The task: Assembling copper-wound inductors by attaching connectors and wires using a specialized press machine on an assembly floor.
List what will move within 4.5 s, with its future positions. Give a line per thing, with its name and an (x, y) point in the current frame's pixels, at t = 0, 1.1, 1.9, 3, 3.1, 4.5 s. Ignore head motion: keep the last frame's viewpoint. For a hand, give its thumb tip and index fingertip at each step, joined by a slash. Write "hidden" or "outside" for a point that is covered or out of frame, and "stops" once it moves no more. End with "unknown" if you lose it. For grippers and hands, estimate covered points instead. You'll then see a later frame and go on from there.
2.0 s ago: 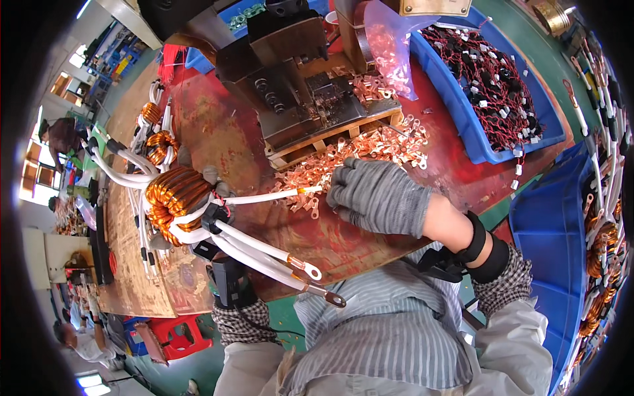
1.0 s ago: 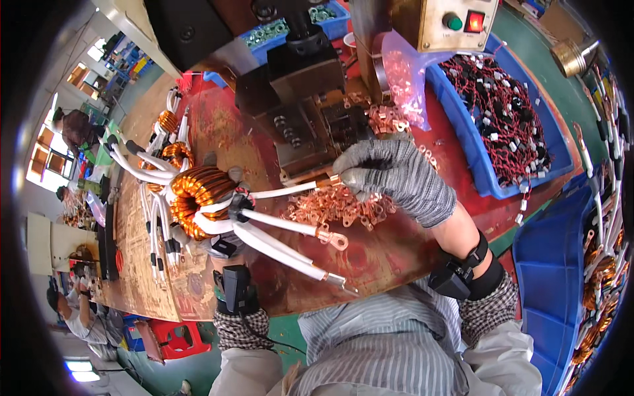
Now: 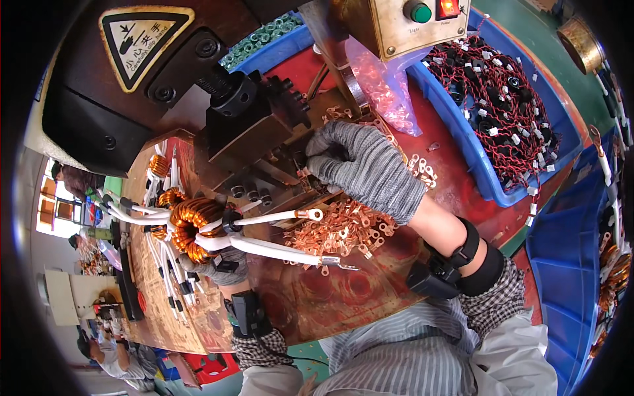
copper-wound inductor with white leads: (198, 229) (200, 224) (202, 309) hidden hidden hidden
copper ring terminal: (304, 172) (314, 163) hidden hidden hidden hidden
left hand: (175, 258)/(184, 211) (176, 252)/(187, 206) (266, 325)/(251, 271) (262, 238)/(259, 219) (259, 235)/(257, 218) (198, 240)/(188, 220)
right hand: (315, 166)/(315, 159) (356, 112)/(357, 108) (270, 386)/(225, 392) unknown

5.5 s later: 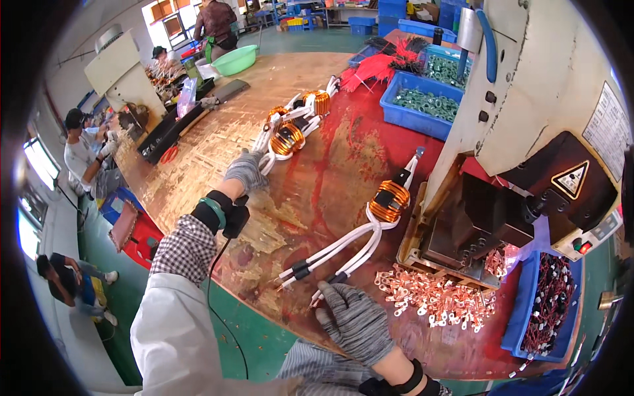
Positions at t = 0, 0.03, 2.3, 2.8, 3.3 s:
copper-wound inductor with white leads: (287, 140) (290, 142) (339, 195) stops
copper-wound inductor with white leads: (316, 103) (316, 103) (369, 119) (256, 92) (131, 237)
left hand: (268, 186)/(260, 157) (272, 187)/(265, 157) (358, 132)/(361, 134) (204, 167)/(247, 169) (206, 315)/(192, 268)
right hand: (324, 312)/(326, 282) (323, 313)/(325, 283) (326, 319)/(325, 299) (352, 286)/(367, 261) (271, 263)/(271, 242)

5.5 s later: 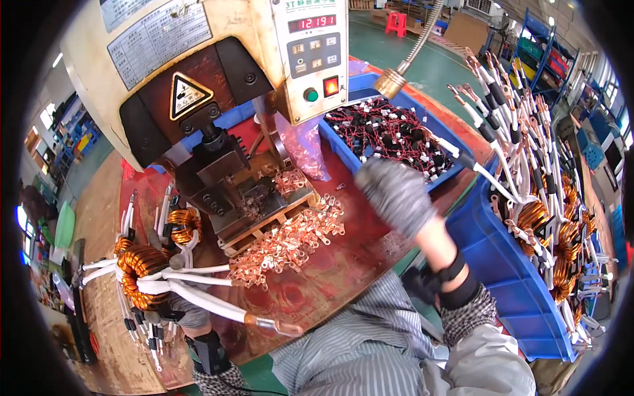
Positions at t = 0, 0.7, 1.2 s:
copper-wound inductor with white leads: (145, 274) (168, 268) (175, 276)
red and black wire with connector: hidden (400, 119) (394, 107)
left hand: (153, 297)/(152, 264) (168, 313)/(199, 262) (168, 297)/(191, 266)
right hand: (368, 188)/(361, 168) (399, 118)/(406, 114) (408, 82)/(396, 87)

